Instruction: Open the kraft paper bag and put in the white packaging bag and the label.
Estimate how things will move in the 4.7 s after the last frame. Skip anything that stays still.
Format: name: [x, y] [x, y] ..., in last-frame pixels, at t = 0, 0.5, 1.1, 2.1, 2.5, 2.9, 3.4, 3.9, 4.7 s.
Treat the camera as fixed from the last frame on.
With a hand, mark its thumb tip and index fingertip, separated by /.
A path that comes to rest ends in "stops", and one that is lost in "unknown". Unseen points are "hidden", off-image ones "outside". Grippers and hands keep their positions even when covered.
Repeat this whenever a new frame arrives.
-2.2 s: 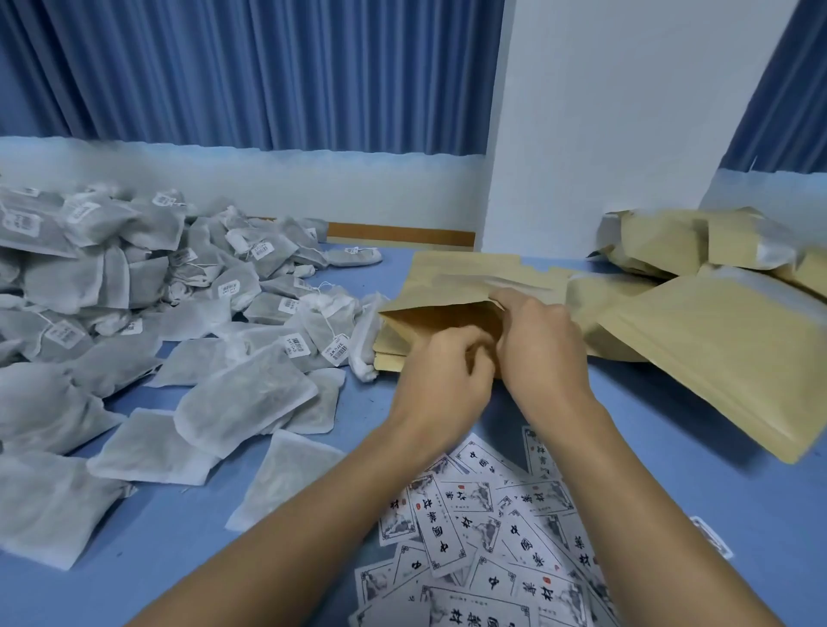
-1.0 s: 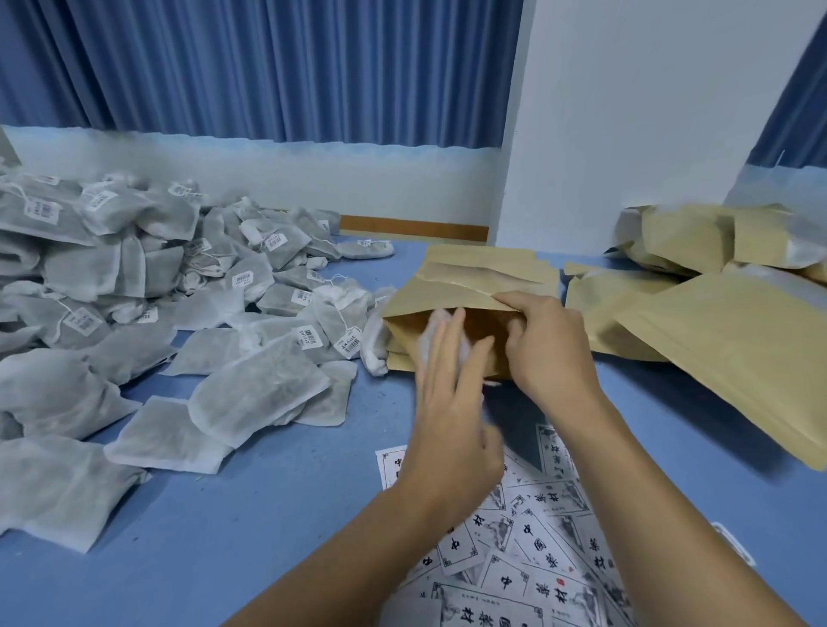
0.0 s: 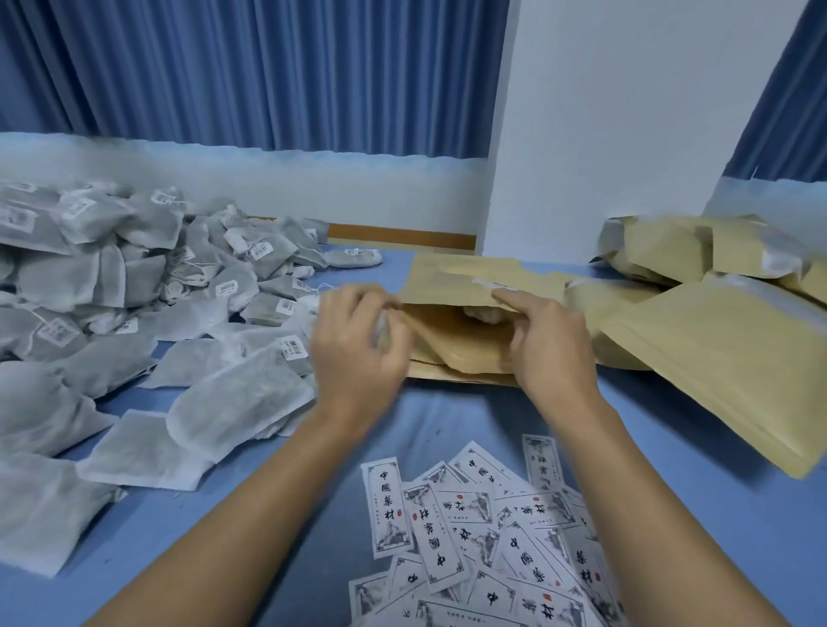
kraft paper bag: [468, 308] [466, 304] [464, 298] [450, 307] [452, 306] [452, 308] [447, 299] [454, 302] [455, 307]
white sachet: [382, 330] [435, 323] [490, 313] hidden hidden hidden hidden hidden hidden
white sachet: hidden [345, 339] [345, 339] [489, 364] hidden hidden hidden hidden hidden
white sachet with tag: [275, 349] [275, 349] [275, 349] [275, 349] [275, 349] [253, 351] [446, 339] hidden hidden
left hand: [390, 310]/[398, 298] [415, 331]/[429, 316] [480, 344]/[499, 315] [468, 372]/[490, 344] [485, 322]/[482, 298] [338, 347]/[327, 312] [457, 349]/[459, 317] [482, 345]/[483, 333] [327, 413]/[350, 375]
right hand: [531, 325]/[495, 288] [525, 318]/[490, 287] [529, 313]/[499, 281] [525, 318]/[480, 293] [529, 319]/[480, 289] [521, 328]/[474, 306] [526, 319]/[486, 291] [531, 323]/[486, 298] [522, 325]/[480, 302]

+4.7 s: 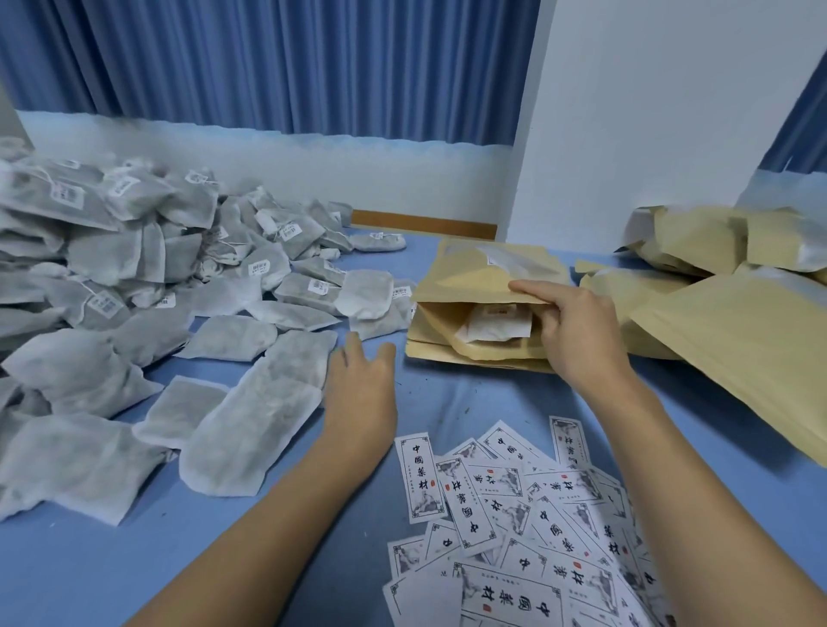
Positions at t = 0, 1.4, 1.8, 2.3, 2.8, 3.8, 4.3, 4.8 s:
kraft paper bag: [488, 291] [467, 277] [483, 284] [485, 313] [475, 328] [503, 336] [510, 336] [583, 301]
left hand: [362, 389]/[382, 354] [519, 305]/[516, 280] [421, 304]/[450, 339] [417, 339]/[427, 332] [496, 366]/[499, 387] [505, 373]/[511, 394] [443, 361]/[469, 395] [531, 329]/[531, 296]
right hand: [555, 311]/[514, 286] [549, 294]/[515, 254] [565, 291]/[534, 245] [576, 377]/[584, 321] [536, 391]/[524, 400] [541, 388]/[540, 408] [565, 365]/[516, 380] [593, 352]/[608, 316]

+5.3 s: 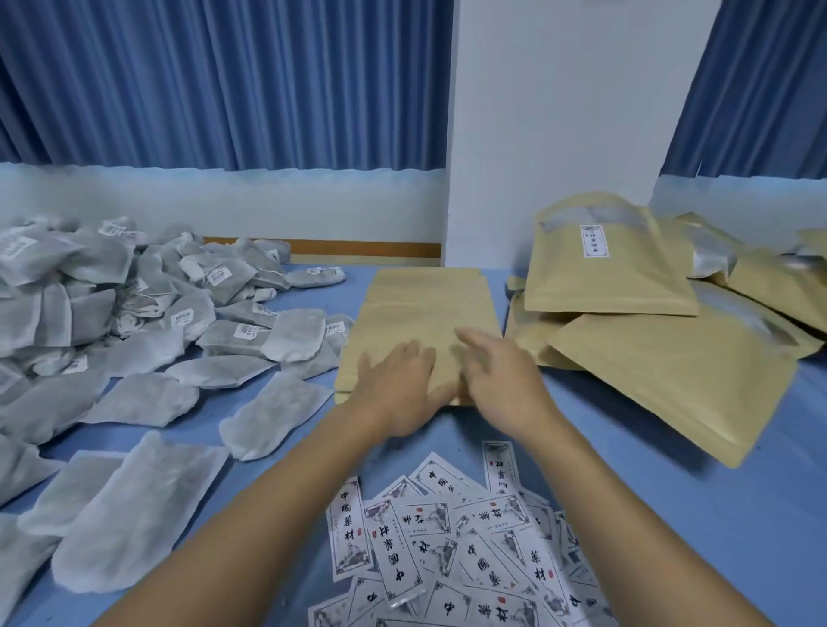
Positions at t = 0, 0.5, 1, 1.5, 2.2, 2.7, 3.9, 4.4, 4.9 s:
kraft paper bag: [420, 323] [419, 329] [419, 325] [412, 321] [411, 322] [399, 326] [410, 334] stops
left hand: [451, 382]/[427, 377] [401, 385]/[407, 374] [391, 375]/[385, 380] [405, 390]/[404, 382] [364, 375]/[371, 387] [397, 403]/[399, 416] [421, 443]/[434, 431] [445, 505]/[411, 515] [448, 521]/[406, 514]
right hand: [472, 354]/[454, 334] [408, 414]/[421, 370] [407, 385]/[434, 398] [433, 360]/[433, 370] [410, 368]/[408, 375] [441, 378]/[418, 374] [444, 378]/[431, 376] [448, 356]/[434, 362] [441, 350]/[432, 358]

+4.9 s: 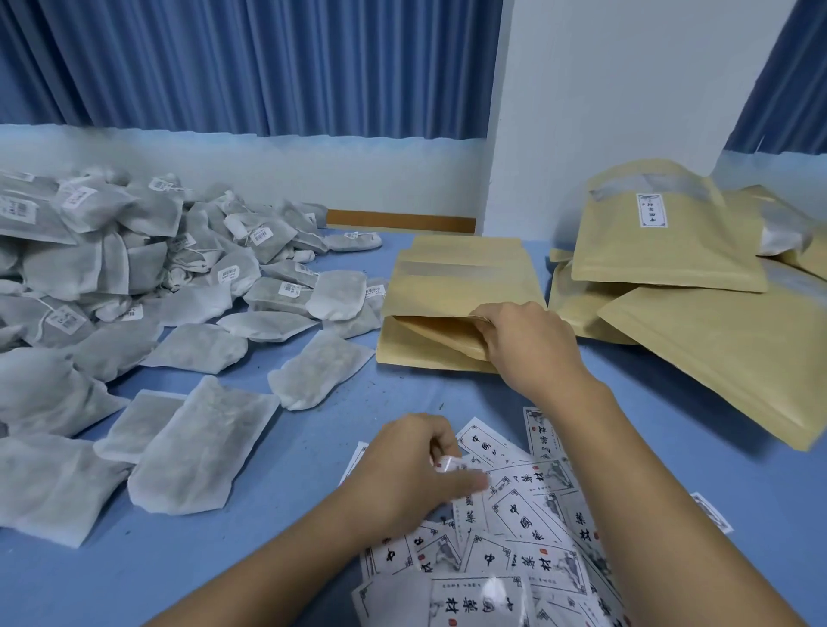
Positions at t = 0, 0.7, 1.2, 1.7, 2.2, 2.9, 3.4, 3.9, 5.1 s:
kraft paper bag: [461, 292] [459, 292] [463, 295] [456, 278] [454, 283] [446, 277] [444, 282] [460, 275] [451, 276]
white sachet: [318, 368] [318, 368] [318, 368] [318, 368] [318, 368] [459, 300] hidden hidden hidden
white sachet: [336, 295] [336, 295] [336, 295] [336, 295] [336, 295] [336, 295] [336, 295] [356, 282] hidden
printed paper label: [448, 464] [468, 361] [456, 342] hidden hidden hidden hidden hidden hidden
left hand: [495, 477]/[453, 468] [437, 345]/[437, 362] [434, 355]/[429, 320] [463, 281]/[476, 280] [410, 320]/[403, 327] [398, 338]/[440, 295] [458, 288]/[449, 275] [369, 287]/[359, 270] [490, 322]/[488, 299]
right hand: [488, 314]/[477, 322] [489, 324]/[474, 325] [501, 335]/[479, 332] [505, 303]/[463, 267] [511, 287]/[472, 272] [484, 302]/[456, 292] [496, 272]/[448, 250] [519, 286]/[475, 257] [513, 278]/[468, 257]

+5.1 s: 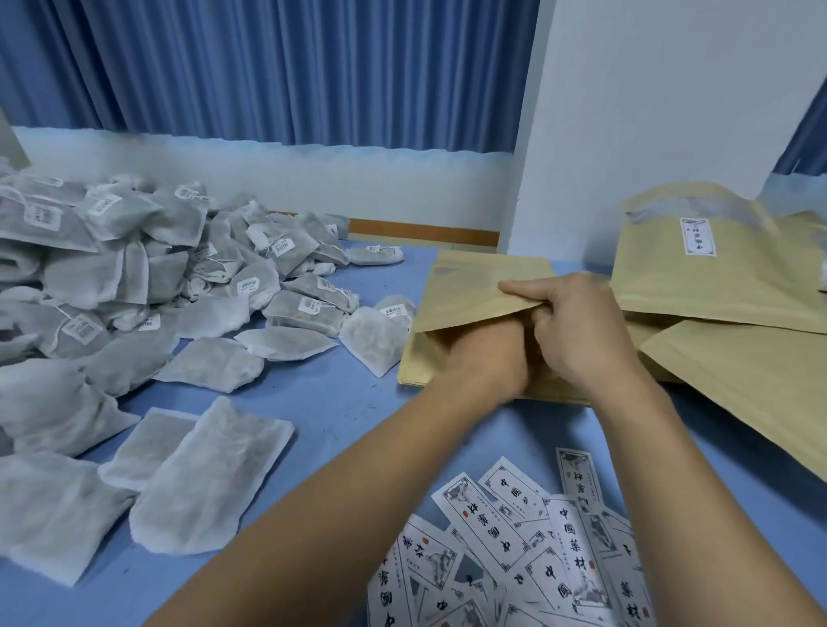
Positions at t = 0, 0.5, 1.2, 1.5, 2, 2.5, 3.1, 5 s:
kraft paper bag: [481, 300] [478, 309] [475, 302] [475, 303] [484, 304] [483, 303] [483, 296] [471, 283]
white sachet: [373, 339] [374, 336] [506, 359] hidden hidden hidden hidden hidden
white sachet with tag: [397, 312] [397, 312] [397, 312] [397, 312] [397, 312] [372, 298] hidden hidden
left hand: [521, 350]/[518, 325] [391, 356]/[380, 341] [481, 364]/[492, 339] [498, 297]/[498, 292] [351, 259]/[362, 254] [377, 302]/[362, 287] [495, 307]/[489, 296] [517, 281]/[535, 277]
right hand: [550, 306]/[502, 281] [542, 315]/[491, 292] [525, 320]/[476, 298] [537, 311]/[489, 285] [545, 312]/[501, 283] [545, 309]/[499, 283] [542, 322]/[484, 288] [534, 280]/[509, 245]

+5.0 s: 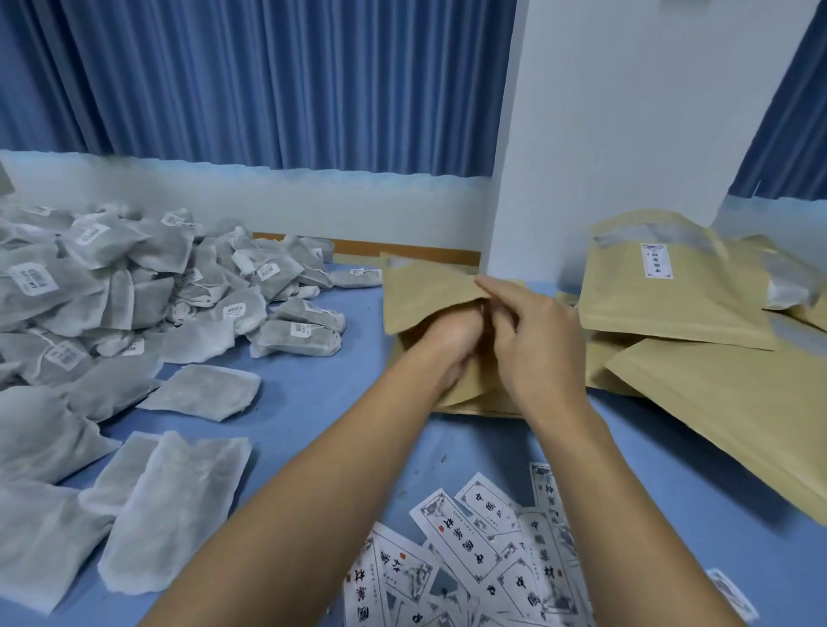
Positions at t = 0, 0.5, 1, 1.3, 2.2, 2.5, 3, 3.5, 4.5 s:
kraft paper bag: [446, 308] [442, 337] [442, 362] [448, 372] [448, 385] [462, 386] [486, 386] [481, 379] [770, 295]
left hand: [489, 305]/[505, 301] [381, 353]/[411, 380] [394, 388]/[405, 382] [395, 388]/[416, 392] [465, 429]/[456, 430] [467, 424]/[464, 443] [397, 405]/[429, 431] [435, 438]/[437, 409] [483, 416]/[471, 377]
right hand: [502, 305]/[478, 273] [506, 301]/[476, 272] [530, 394]/[550, 389] [519, 417]/[516, 416] [507, 422]/[505, 428] [496, 427]/[495, 446] [507, 416]/[498, 428] [504, 428]/[506, 403] [493, 382]/[489, 385]

